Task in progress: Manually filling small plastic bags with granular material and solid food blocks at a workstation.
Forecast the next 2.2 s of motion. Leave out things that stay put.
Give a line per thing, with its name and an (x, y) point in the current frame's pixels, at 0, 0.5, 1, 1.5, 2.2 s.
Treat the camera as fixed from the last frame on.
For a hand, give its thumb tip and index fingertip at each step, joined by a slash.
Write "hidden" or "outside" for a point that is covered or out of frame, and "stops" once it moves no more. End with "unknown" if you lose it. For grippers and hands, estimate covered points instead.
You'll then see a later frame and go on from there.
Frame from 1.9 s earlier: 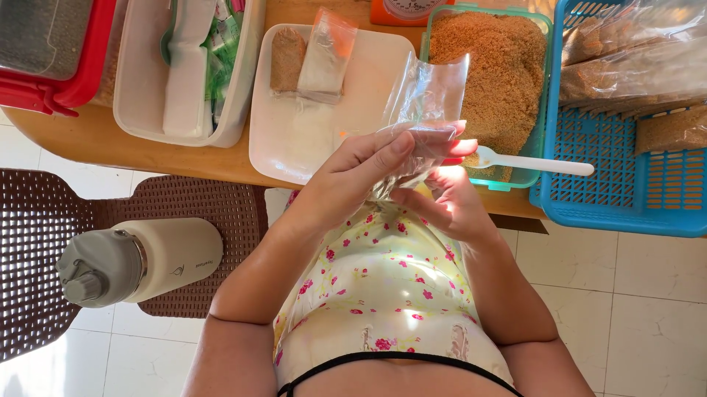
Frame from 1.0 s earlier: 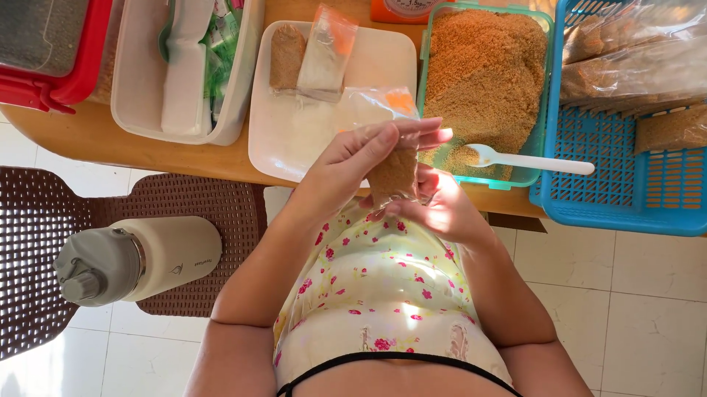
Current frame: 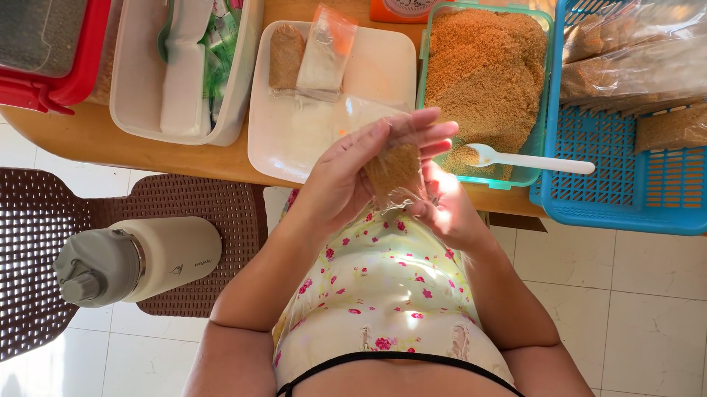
small clear bag filled with brown sugar: (394, 168) (402, 170) (400, 169) (389, 165) (399, 183)
left hand: (387, 124)/(436, 115) (400, 135)/(450, 127) (396, 128)/(444, 119) (376, 116)/(417, 96) (415, 182)/(449, 171)
right hand: (410, 202)/(388, 174) (397, 190)/(384, 195) (379, 211)/(374, 205) (390, 204)/(379, 209) (445, 161)/(404, 113)

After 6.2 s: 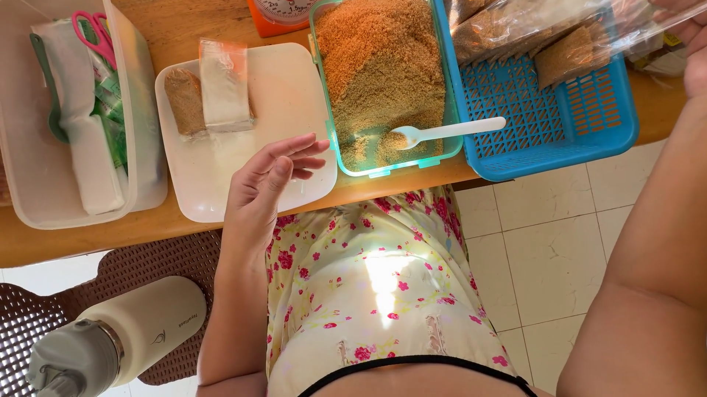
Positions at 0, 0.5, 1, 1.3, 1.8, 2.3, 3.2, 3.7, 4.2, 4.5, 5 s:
small empty clear plastic bag: hidden hidden (249, 170) (241, 171) (224, 165) (222, 200) (283, 222) (281, 229) (303, 218) (312, 213) (320, 193)
left hand: (288, 159)/(311, 137) (247, 153)/(269, 128) (270, 178)/(244, 143) (258, 172)/(246, 155) (171, 158)/(210, 125) (153, 163)/(188, 138) (284, 186)/(282, 202) (276, 200)/(284, 203) (280, 205)/(286, 209) (286, 206)/(291, 211) (279, 224)/(281, 214)

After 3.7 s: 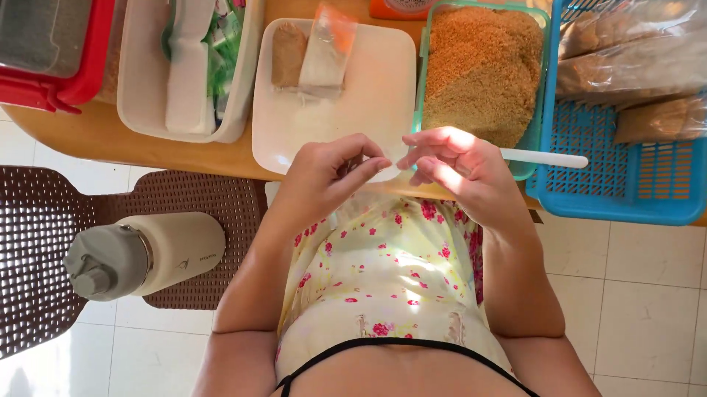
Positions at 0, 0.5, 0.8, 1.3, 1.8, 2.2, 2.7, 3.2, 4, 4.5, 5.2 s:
small empty clear plastic bag: (376, 190) (391, 187) (401, 185) (415, 169) (426, 169) (422, 174) (428, 167) (425, 159) (440, 138) (431, 150) (438, 144)
left hand: (380, 162)/(384, 167) (380, 167)/(383, 173) (385, 171)/(387, 177) (371, 185)/(375, 176) (384, 204)/(387, 185) (403, 176)/(390, 190) (378, 166)/(376, 178) (359, 149)/(366, 158) (438, 143)/(425, 147) (431, 151)/(424, 144) (430, 141)/(426, 139)
right hand: (419, 163)/(405, 141) (422, 173)/(415, 170) (422, 169)/(420, 185) (474, 158)/(468, 156) (480, 159)/(472, 162) (464, 163)/(459, 167) (500, 156)/(497, 159) (509, 145)/(499, 145) (444, 146)/(448, 149) (433, 151)/(436, 139) (441, 159)/(444, 148)

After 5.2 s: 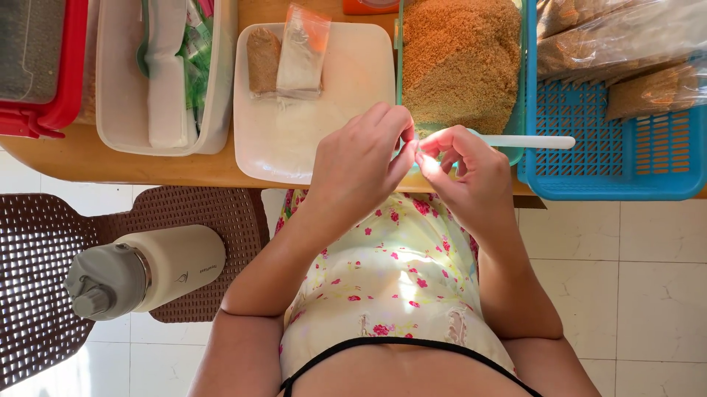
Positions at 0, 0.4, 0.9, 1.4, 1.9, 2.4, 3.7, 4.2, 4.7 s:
small empty clear plastic bag: (415, 143) (408, 136) (409, 132) (422, 125) (416, 120) (415, 119) (416, 119) (425, 118) (428, 127)
white plastic spoon: (511, 141) (511, 141) (511, 141) (511, 141) (503, 143) (459, 144) (462, 141) (500, 128) (502, 139)
left hand: (407, 141)/(402, 139) (418, 159)/(402, 139) (403, 141)/(397, 142) (423, 131)/(414, 129) (415, 125)/(410, 128) (415, 126)/(410, 124) (414, 125)/(410, 121) (419, 126)/(415, 122) (426, 135)/(423, 132)
right hand: (421, 158)/(423, 146) (423, 148)/(424, 146) (424, 141)/(427, 142) (517, 131)/(539, 114) (518, 137)/(512, 139) (469, 147)/(467, 141) (466, 142)/(470, 137) (516, 128)/(512, 134) (521, 142)/(517, 143)

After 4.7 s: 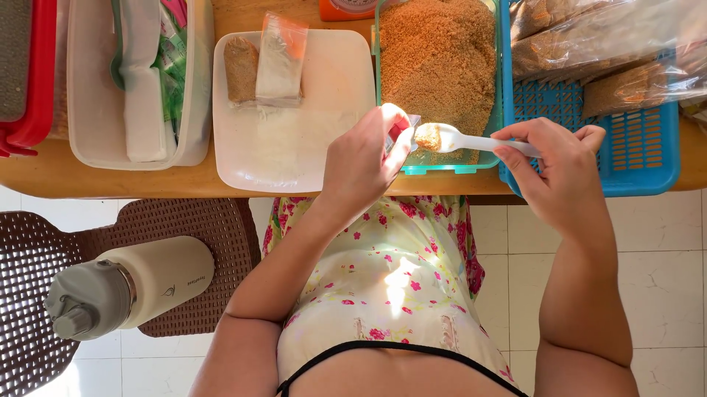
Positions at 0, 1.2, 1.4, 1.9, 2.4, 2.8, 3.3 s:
small empty clear plastic bag: (407, 132) (405, 132) (392, 123) stops
white plastic spoon: (478, 142) (448, 131) (437, 124) (490, 119) (488, 140) (453, 136) (440, 144)
left hand: (405, 140)/(402, 137) (406, 127)/(401, 129) (384, 119)/(383, 119) stops
right hand: (498, 144)/(495, 145) (454, 126)/(460, 135) (458, 105)/(442, 127) (501, 119)/(508, 123) (490, 140)/(506, 160) (469, 135)/(468, 138) (443, 139)/(450, 140)

